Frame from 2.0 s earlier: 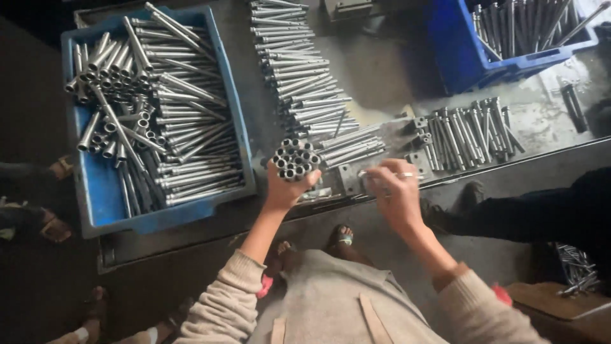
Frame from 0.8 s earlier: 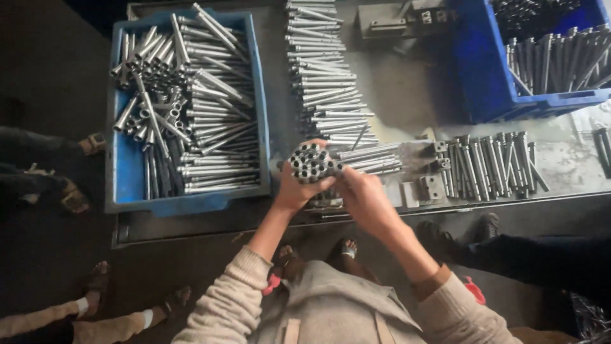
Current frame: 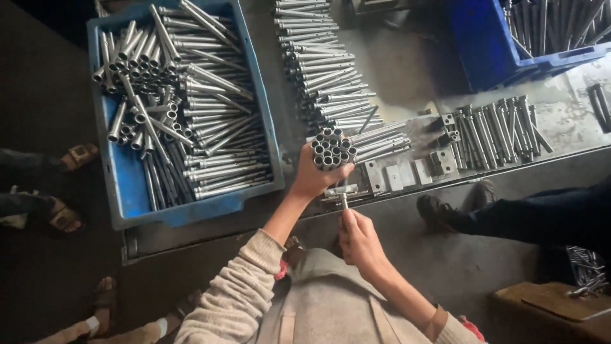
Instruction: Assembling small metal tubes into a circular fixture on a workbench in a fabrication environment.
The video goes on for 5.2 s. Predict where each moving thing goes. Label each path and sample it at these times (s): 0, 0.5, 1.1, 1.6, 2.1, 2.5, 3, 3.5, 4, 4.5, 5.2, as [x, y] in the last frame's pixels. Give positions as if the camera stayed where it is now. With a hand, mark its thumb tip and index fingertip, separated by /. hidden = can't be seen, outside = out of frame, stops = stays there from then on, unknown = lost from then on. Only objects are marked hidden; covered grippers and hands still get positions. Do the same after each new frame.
bundle of steel tubes: [332, 150] [330, 151] [325, 152] [330, 160] [326, 157] [325, 156] [327, 156] [337, 159] [336, 163] [333, 160] [326, 154]
steel tube: [346, 208] [375, 216] [439, 198] hidden hidden hidden hidden hidden hidden hidden hidden
steel tube: hidden hidden hidden [354, 160] [346, 210] [346, 207] [395, 201] [426, 178] hidden hidden hidden
steel tube: hidden hidden hidden hidden hidden hidden hidden hidden hidden [364, 145] [344, 210]
left hand: [352, 165]/[347, 152] [352, 164]/[345, 148] [352, 161]/[342, 145] [359, 171]/[348, 153] [354, 166]/[345, 159] [352, 169]/[347, 158] [354, 166]/[349, 158] [368, 170]/[361, 158] [364, 173]/[354, 158] [364, 171]/[353, 153] [356, 167]/[346, 163]
right hand: [346, 206]/[348, 229] [375, 216]/[365, 212] [412, 204]/[410, 206] [355, 182]/[352, 162] [344, 210]/[339, 230] [346, 203]/[343, 224] [393, 210]/[384, 202] [397, 192]/[404, 190] [494, 136]/[503, 122] [359, 154]/[350, 148] [343, 206]/[343, 232]

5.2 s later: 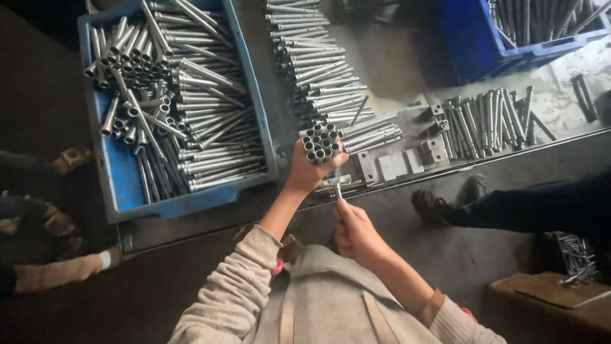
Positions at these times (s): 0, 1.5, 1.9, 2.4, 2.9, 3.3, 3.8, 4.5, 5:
bundle of steel tubes: [321, 143] [317, 150] [318, 152] [331, 151] [317, 148] [330, 153] [334, 153] [334, 145] [306, 138]
steel tube: [340, 200] [453, 194] hidden hidden hidden hidden hidden hidden hidden
steel tube: hidden hidden hidden hidden [357, 185] [385, 152] [379, 152] [376, 156] [397, 167]
pile of steel tubes: [489, 122] [489, 122] [497, 121] [516, 121] stops
left hand: [351, 155]/[341, 152] [348, 155]/[335, 145] [348, 156]/[336, 148] [365, 154]/[345, 135] [346, 155]/[336, 141] [358, 163]/[346, 144] [360, 160]/[349, 144] [358, 154]/[352, 131] [329, 132]/[313, 121]
right hand: [339, 196]/[340, 221] [423, 220]/[435, 204] [476, 117]/[512, 95] [454, 122]/[476, 95] [359, 190]/[347, 213] [379, 157]/[377, 149] [373, 149]/[370, 135] [364, 155]/[362, 142] [402, 167]/[386, 158]

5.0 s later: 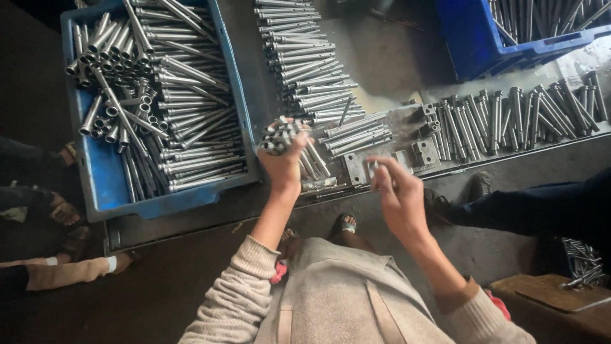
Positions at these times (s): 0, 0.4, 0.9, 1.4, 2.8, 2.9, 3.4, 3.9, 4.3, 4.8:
bundle of steel tubes: [284, 138] [290, 145] [298, 146] [303, 143] [296, 151] [298, 153] [304, 155] [316, 151] [303, 155] [302, 154]
steel tube: [375, 170] [327, 211] [324, 203] [358, 200] hidden hidden hidden hidden hidden hidden
steel tube: hidden hidden hidden hidden [322, 198] [322, 198] [326, 195] [394, 170] [462, 137] hidden
left hand: [308, 132]/[293, 120] [319, 144]/[296, 120] [325, 150]/[311, 136] [332, 150]/[317, 136] [324, 148]/[317, 147] [326, 152]/[318, 147] [331, 156]/[323, 150] [337, 153]/[329, 144] [330, 152]/[320, 146] [327, 150]/[321, 147]
right hand: [381, 170]/[365, 160] [320, 214]/[314, 221] [325, 195]/[317, 212] [341, 226]/[351, 217] [320, 197]/[312, 217] [324, 195]/[319, 215] [323, 196]/[321, 220] [370, 182]/[370, 178] [448, 145]/[447, 135] [351, 151]/[347, 157]

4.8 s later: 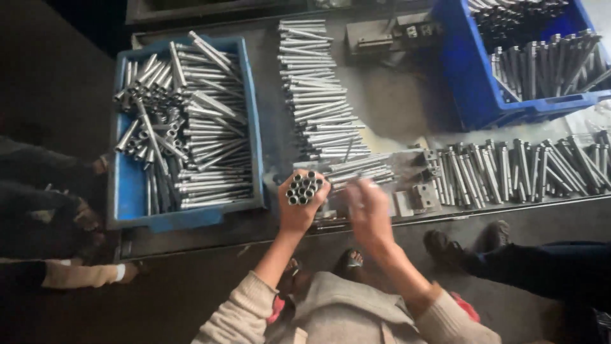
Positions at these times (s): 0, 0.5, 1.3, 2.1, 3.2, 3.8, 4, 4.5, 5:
steel tube: hidden [320, 230] [388, 199] hidden hidden hidden hidden hidden hidden
steel tube: hidden hidden hidden [370, 181] [342, 241] [396, 212] [398, 212] hidden hidden
right hand: [350, 188]/[346, 193] [320, 230]/[318, 250] [365, 204]/[368, 203] [367, 188]/[354, 198] [339, 256]/[333, 236] [372, 218]/[374, 217] [371, 218]/[373, 215] [461, 173]/[481, 154] [353, 210]/[333, 222]

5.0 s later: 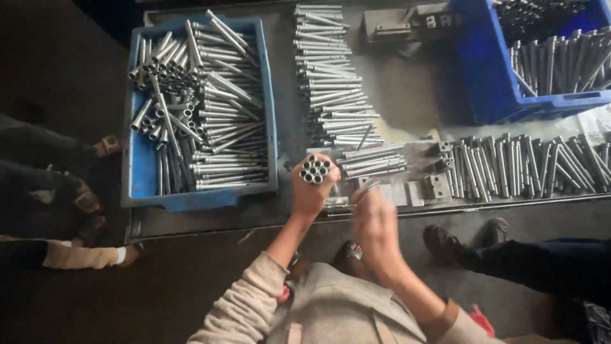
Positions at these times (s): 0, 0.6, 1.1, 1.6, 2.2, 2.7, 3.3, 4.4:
bundle of steel tubes: [314, 170] [321, 169] [321, 170] [318, 170] [329, 179] [322, 174] [325, 171] [327, 180]
steel tube: [366, 190] [318, 243] [405, 202] [413, 225] hidden hidden hidden hidden
steel tube: hidden hidden hidden hidden [349, 174] [332, 217] [400, 194] hidden
left hand: [338, 169]/[333, 168] [340, 167]/[335, 168] [343, 170]/[336, 162] [344, 171]/[339, 165] [353, 181]/[347, 168] [340, 172]/[339, 172] [344, 169]/[341, 165] [353, 177]/[346, 164]
right hand: [369, 198]/[347, 210] [315, 241]/[327, 260] [381, 206]/[382, 203] [386, 230]/[390, 229] [346, 184]/[340, 179] [331, 217]/[329, 236] [383, 195]/[382, 190] [479, 163]/[501, 143]

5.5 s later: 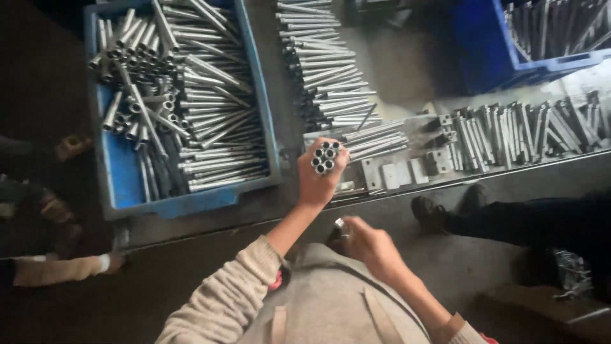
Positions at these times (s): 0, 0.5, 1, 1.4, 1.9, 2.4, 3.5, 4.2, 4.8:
bundle of steel tubes: [325, 158] [330, 158] [336, 159] [320, 159] [329, 158] [333, 159] [337, 161] [324, 164] [324, 161]
steel tube: [345, 230] [409, 167] hidden hidden hidden hidden hidden hidden hidden
steel tube: hidden hidden hidden [364, 186] [336, 232] [413, 176] hidden hidden hidden
steel tube: hidden hidden hidden hidden hidden hidden hidden [342, 202] [404, 194]
left hand: [344, 152]/[341, 153] [355, 149]/[354, 148] [359, 157]/[358, 142] [342, 151]/[348, 148] [348, 152]/[354, 142] [357, 152]/[358, 142] [359, 150]/[357, 138] [349, 154]/[350, 159] [349, 151]/[349, 153]
right hand: [352, 242]/[343, 225] [384, 174]/[390, 171] [463, 135]/[482, 109] [366, 190]/[357, 217] [332, 235]/[342, 252] [387, 181]/[387, 179] [486, 128]/[505, 111] [345, 201]/[340, 221] [396, 200]/[389, 191]

